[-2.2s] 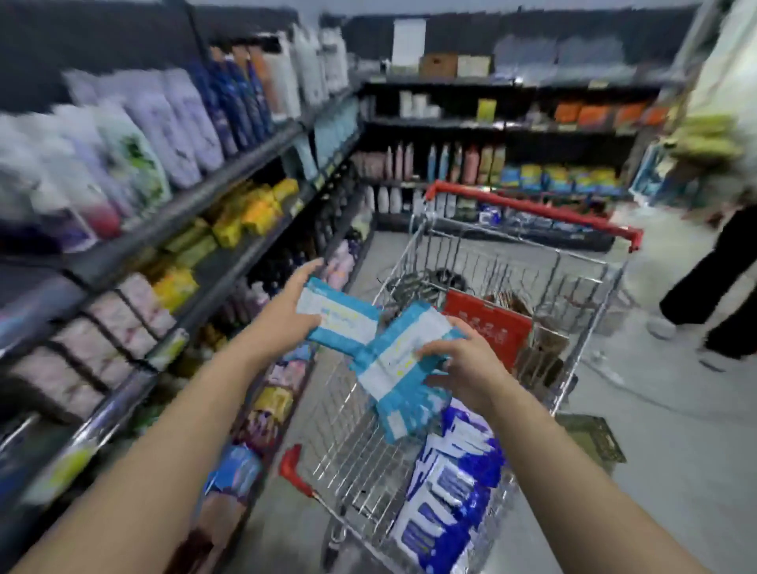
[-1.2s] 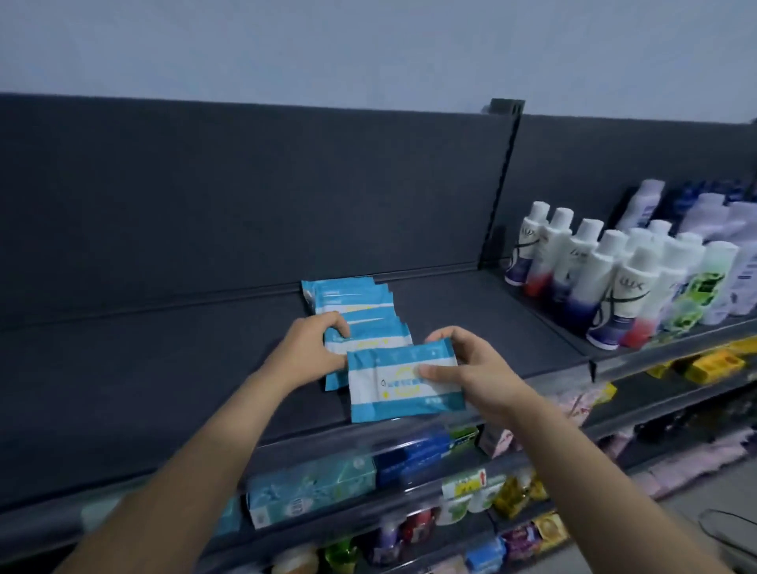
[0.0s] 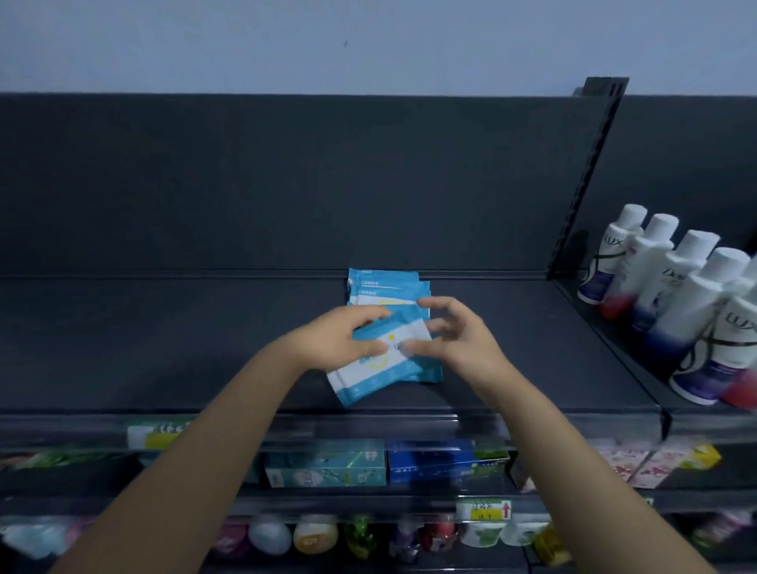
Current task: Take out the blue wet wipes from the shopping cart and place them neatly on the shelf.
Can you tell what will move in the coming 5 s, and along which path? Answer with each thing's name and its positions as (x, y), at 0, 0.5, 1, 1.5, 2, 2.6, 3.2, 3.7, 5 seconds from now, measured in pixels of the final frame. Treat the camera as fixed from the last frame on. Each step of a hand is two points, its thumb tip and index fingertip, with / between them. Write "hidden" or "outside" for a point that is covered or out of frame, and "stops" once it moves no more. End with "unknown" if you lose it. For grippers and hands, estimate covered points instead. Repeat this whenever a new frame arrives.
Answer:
light blue wet wipes pack: (378, 355) (399, 378) (375, 391) stops
light blue wet wipes pack: hidden hidden hidden hidden hidden outside outside outside (459, 276)
light blue wet wipes pack: hidden hidden hidden hidden hidden outside outside hidden (505, 311)
left hand: (388, 345)/(398, 320) (395, 366)/(406, 329) (464, 414)/(451, 377) unknown
right hand: (401, 348)/(413, 311) (406, 357)/(409, 324) (550, 452)/(578, 411) unknown

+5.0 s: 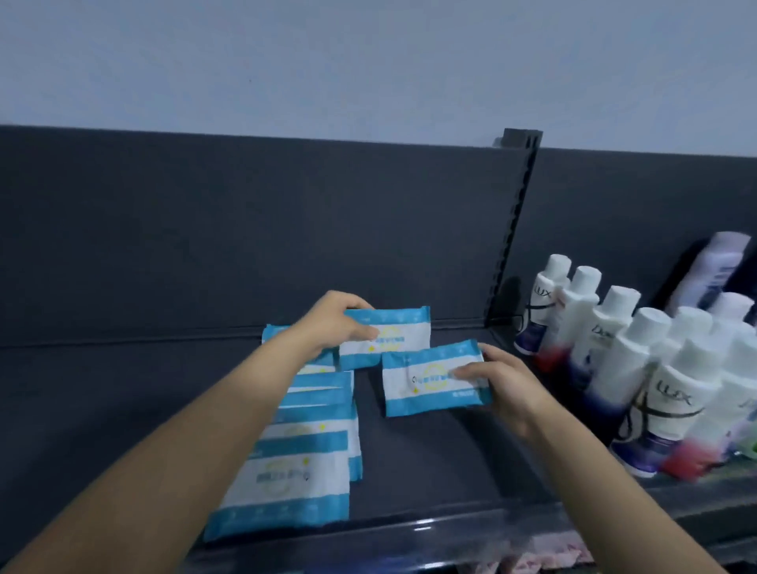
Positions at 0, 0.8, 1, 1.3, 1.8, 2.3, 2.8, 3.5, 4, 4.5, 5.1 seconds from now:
light blue wet wipes pack: (384, 336) (404, 336) (405, 340) (413, 310) (406, 331) (406, 336) (400, 325) stops
light blue wet wipes pack: (434, 378) (439, 372) (439, 372) (439, 372) (439, 372) (439, 372) (450, 382) (411, 341) (419, 340) (410, 335) (411, 340)
left hand: (377, 334)/(377, 320) (403, 350)/(397, 320) (413, 359)/(397, 333) (420, 300)/(414, 301) (400, 331)/(391, 314) (407, 350)/(397, 325) (425, 379)/(420, 364) (412, 361)/(395, 320) (404, 350)/(405, 313) (397, 336)/(412, 323) (407, 351)/(399, 322)
right hand: (452, 380)/(447, 360) (426, 348)/(437, 344) (424, 341)/(444, 350) (433, 309)/(437, 311) (429, 318)/(434, 296) (422, 339)/(426, 327) (448, 393)/(464, 369) (418, 345)/(418, 330) (419, 345)/(422, 321) (425, 318)/(437, 291) (413, 345)/(412, 319)

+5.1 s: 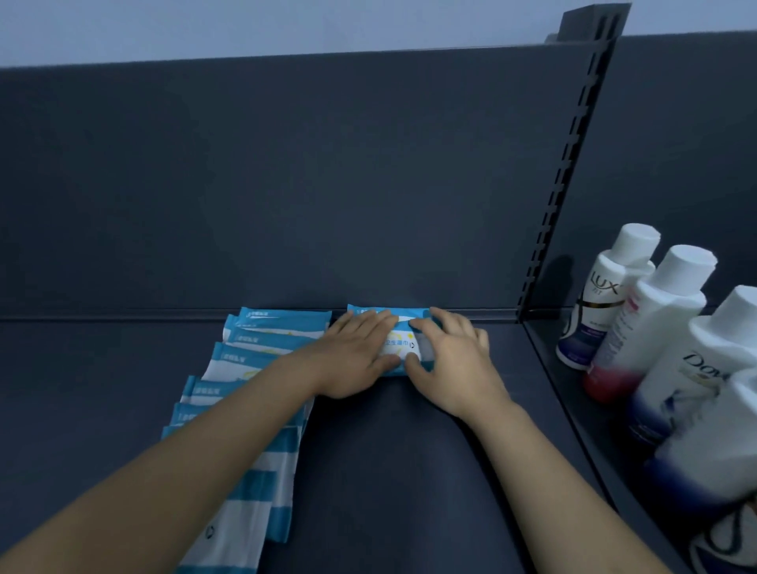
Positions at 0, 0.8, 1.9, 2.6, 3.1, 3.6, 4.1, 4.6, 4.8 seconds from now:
left hand: (398, 354)/(396, 313) outside/(690, 567) outside outside outside outside unknown
right hand: (405, 348)/(410, 312) outside unknown

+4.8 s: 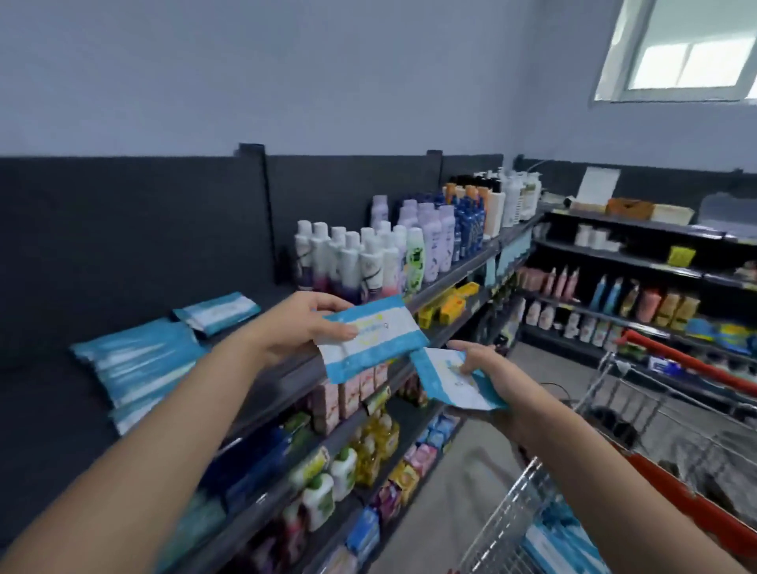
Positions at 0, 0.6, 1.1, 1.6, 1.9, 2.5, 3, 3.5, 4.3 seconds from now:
light blue wet wipes pack: (369, 336) (208, 295) (237, 289) (235, 300) (237, 296) (231, 304) stops
light blue wet wipes pack: (457, 379) (285, 327) (273, 342) (273, 342) (275, 341) (243, 314) (253, 290) (243, 328) (257, 313)
left hand: (354, 341)/(359, 320) (202, 317)/(205, 308) (223, 309)/(219, 300) (218, 314)/(214, 298) (274, 326)/(255, 320) (240, 308)/(230, 293) (233, 280)/(232, 279) (252, 329)/(240, 305) (266, 325)/(247, 301)
right hand: (454, 370)/(440, 344) (297, 327)/(296, 309) (253, 301)/(257, 289) (237, 310)/(235, 298) (243, 308)/(238, 294) (256, 313)/(251, 300) (255, 298)/(246, 288) (257, 326)/(243, 307) (279, 306)/(271, 279)

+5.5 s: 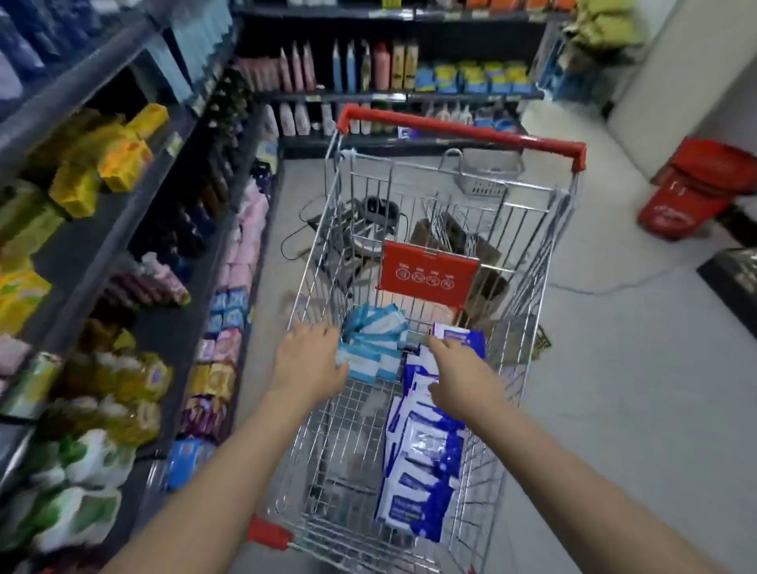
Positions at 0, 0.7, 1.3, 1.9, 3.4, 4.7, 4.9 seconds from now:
light blue wet wipes pack: (358, 365) (358, 365) (346, 366) (349, 315) hidden outside outside
light blue wet wipes pack: hidden (385, 360) (371, 353) (401, 323) outside outside outside
left hand: (350, 356)/(336, 334) (361, 368)/(362, 346) (351, 365)/(348, 362) (355, 316)/(340, 260) unknown
right hand: (438, 379)/(425, 333) (396, 363)/(393, 349) (378, 358)/(382, 349) (380, 324)/(373, 307) outside outside outside

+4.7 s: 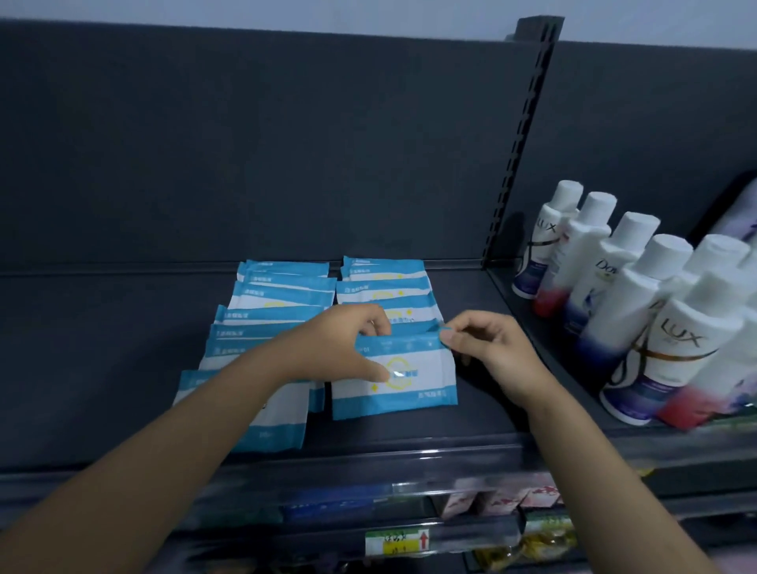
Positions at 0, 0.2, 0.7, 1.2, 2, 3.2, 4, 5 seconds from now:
light blue wet wipes pack: (394, 374) (420, 329) (412, 303) (402, 374) (399, 380) hidden hidden hidden
left hand: (391, 374)/(390, 340) (401, 336)/(404, 309) (415, 319)/(420, 276) (402, 386)/(403, 312) (380, 427)/(380, 350) outside outside outside
right hand: (439, 335)/(445, 342) (464, 298)/(467, 301) (430, 332)/(452, 277) (404, 397)/(403, 329) (440, 448)/(517, 350) unknown

